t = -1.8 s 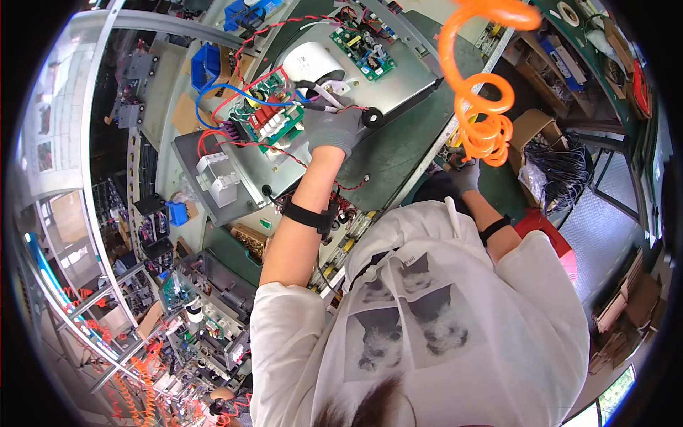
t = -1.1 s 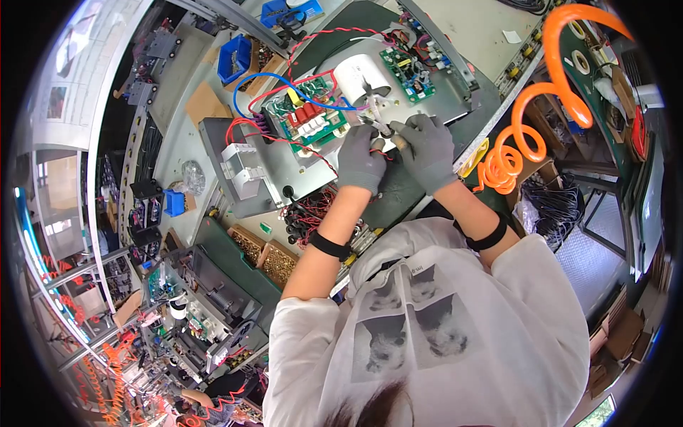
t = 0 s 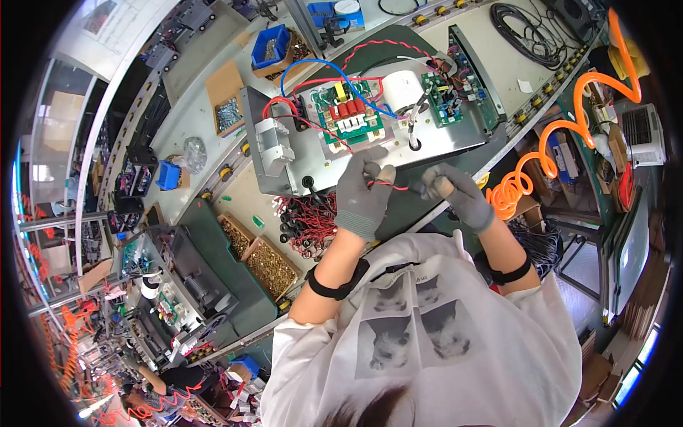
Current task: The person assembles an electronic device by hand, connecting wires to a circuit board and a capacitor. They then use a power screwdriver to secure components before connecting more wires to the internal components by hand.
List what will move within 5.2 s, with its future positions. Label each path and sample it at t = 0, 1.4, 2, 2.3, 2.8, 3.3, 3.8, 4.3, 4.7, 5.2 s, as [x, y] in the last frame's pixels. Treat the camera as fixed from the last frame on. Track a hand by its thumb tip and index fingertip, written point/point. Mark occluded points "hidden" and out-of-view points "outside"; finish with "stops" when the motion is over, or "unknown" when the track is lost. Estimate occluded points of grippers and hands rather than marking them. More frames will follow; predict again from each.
black ring sensor with red-black lead: [374, 174] [413, 133] [421, 129] [420, 140] [428, 121] [416, 132] [412, 150] [416, 143] [416, 145] [416, 148]
white sleeved lead with black tip: [413, 120] [408, 103] [403, 99] [391, 141] [387, 128] [387, 128] [387, 128] [395, 130] [386, 140] [376, 153]
white sleeved lead with black tip: [410, 128] [429, 119] [442, 110] [447, 106] [456, 100] [443, 113] [430, 126] [427, 130] [428, 136] [429, 144]
left hand: [388, 170]/[382, 154] [405, 138]/[407, 124] [422, 114]/[401, 78] [377, 124]/[382, 124] [426, 146]/[431, 146] [417, 138]/[424, 135] [403, 145]/[410, 140] [379, 108]/[357, 96] [422, 130]/[420, 117] [328, 163]/[332, 158]
right hand: [442, 182]/[421, 177] [427, 152]/[431, 120] [424, 140]/[421, 136] [428, 130]/[425, 130] [432, 108]/[425, 111] [415, 125]/[420, 120] [409, 149]/[415, 135] [413, 143]/[414, 138] [411, 149]/[416, 129] [441, 155]/[440, 142]

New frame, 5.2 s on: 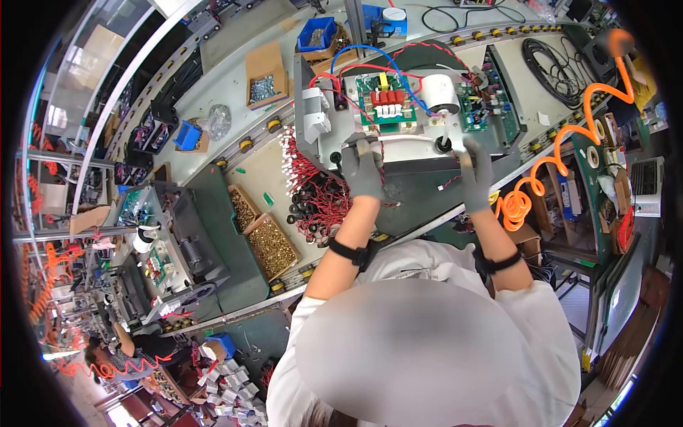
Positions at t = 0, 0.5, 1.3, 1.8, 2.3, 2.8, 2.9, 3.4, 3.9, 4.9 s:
white sleeved lead with black tip: [409, 139] [419, 120] [419, 120] [419, 120] [464, 166] [450, 181] [448, 181] [444, 184] stops
white sleeved lead with black tip: [456, 143] [455, 124] [455, 124] [455, 124] [475, 174] [462, 188] [460, 189] [458, 190] stops
black sleeved cable with red end and white plug: [345, 179] [342, 190] [392, 175] [377, 91] [402, 122] [402, 143] [403, 147] [405, 151] [403, 151] [407, 166]
left hand: [361, 142]/[365, 139] [352, 213]/[347, 200] [334, 164]/[345, 163] [379, 90]/[388, 90] [464, 173]/[467, 151] [464, 178]/[457, 172] [463, 179]/[456, 173] [459, 180]/[453, 174] stops
right hand: [466, 153]/[466, 142] [462, 230]/[473, 223] [514, 220]/[470, 181] [475, 56]/[469, 44] [482, 144]/[482, 137] [489, 130]/[479, 118] [488, 127]/[479, 116] [485, 121]/[481, 116] [482, 121]/[477, 115] [481, 139]/[484, 127]

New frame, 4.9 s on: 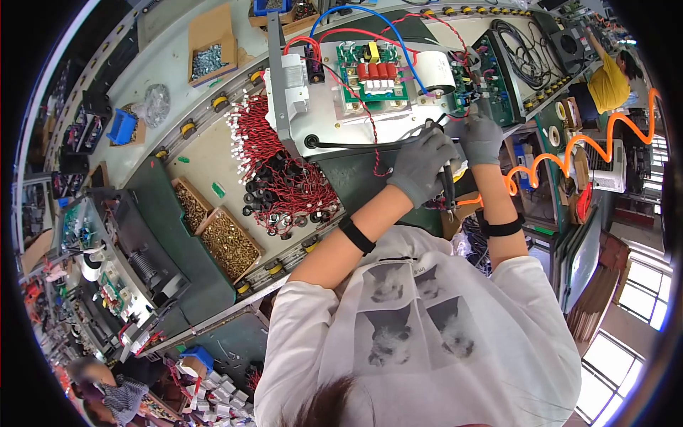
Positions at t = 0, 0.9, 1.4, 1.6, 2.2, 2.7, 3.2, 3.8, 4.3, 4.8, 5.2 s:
white sleeved lead with black tip: [445, 175] [432, 164] [449, 147] [449, 147] [449, 147] [449, 147] [449, 147] [449, 147] [394, 112] [412, 125] [403, 135]
white sleeved lead with black tip: [450, 178] [443, 153] [458, 152] stops
pneumatic screwdriver with orange coiled hose: [434, 203] [434, 203] [434, 203] [434, 203] [458, 202] [578, 216] [603, 226] [614, 223] [600, 180] [560, 88] [474, 55]
small brass screw: hidden hidden hidden hidden hidden hidden [446, 202] [505, 206] [487, 156] [438, 89] [374, 83]
left hand: [455, 170]/[452, 163] [434, 186]/[447, 173] [232, 245]/[219, 249] [237, 246]/[231, 248] [222, 246]/[224, 249] [268, 216]/[277, 211] [453, 203]/[458, 201] [469, 183]/[454, 157] [364, 103]/[370, 99] [390, 105]/[389, 114] [367, 116]/[365, 127]
right hand: [468, 122]/[471, 109] outside [453, 254]/[459, 249] [459, 243]/[468, 239] [452, 205]/[463, 195] [595, 214]/[598, 187] [605, 219]/[603, 203] [614, 228]/[612, 213] [601, 169]/[600, 150] [564, 77]/[556, 58] [474, 43]/[472, 33]

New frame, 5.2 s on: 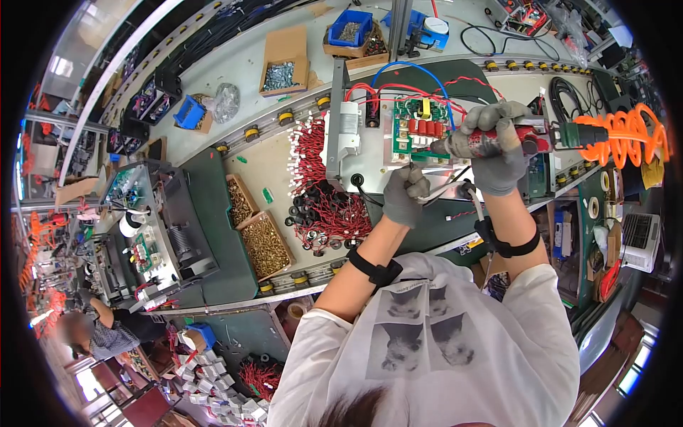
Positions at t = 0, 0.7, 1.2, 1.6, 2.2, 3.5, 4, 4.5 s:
white sleeved lead with black tip: [438, 192] [437, 192] [429, 182] [429, 184] [417, 184] stops
pneumatic screwdriver with orange coiled hose: [496, 142] [485, 143] [437, 128] [418, 116] [409, 112] [591, 266] [584, 268] [606, 255]
small brass screw: [412, 151] [404, 156] [401, 157] [386, 161] [385, 157] hidden hidden hidden
small brass screw: hidden hidden hidden hidden hidden hidden [466, 223] [514, 208]
left hand: [409, 169]/[406, 179] [404, 166]/[402, 185] [410, 166]/[416, 165] [410, 163]/[420, 166] [375, 210]/[374, 185] [449, 219]/[445, 194] [460, 215]/[456, 195] [476, 239]/[499, 230]
right hand: [504, 125]/[505, 114] [501, 121]/[491, 116] [432, 111]/[439, 103] [409, 97]/[413, 95] [394, 104]/[402, 94] [609, 250]/[617, 228] [588, 255]/[596, 232] [624, 247]/[629, 229]

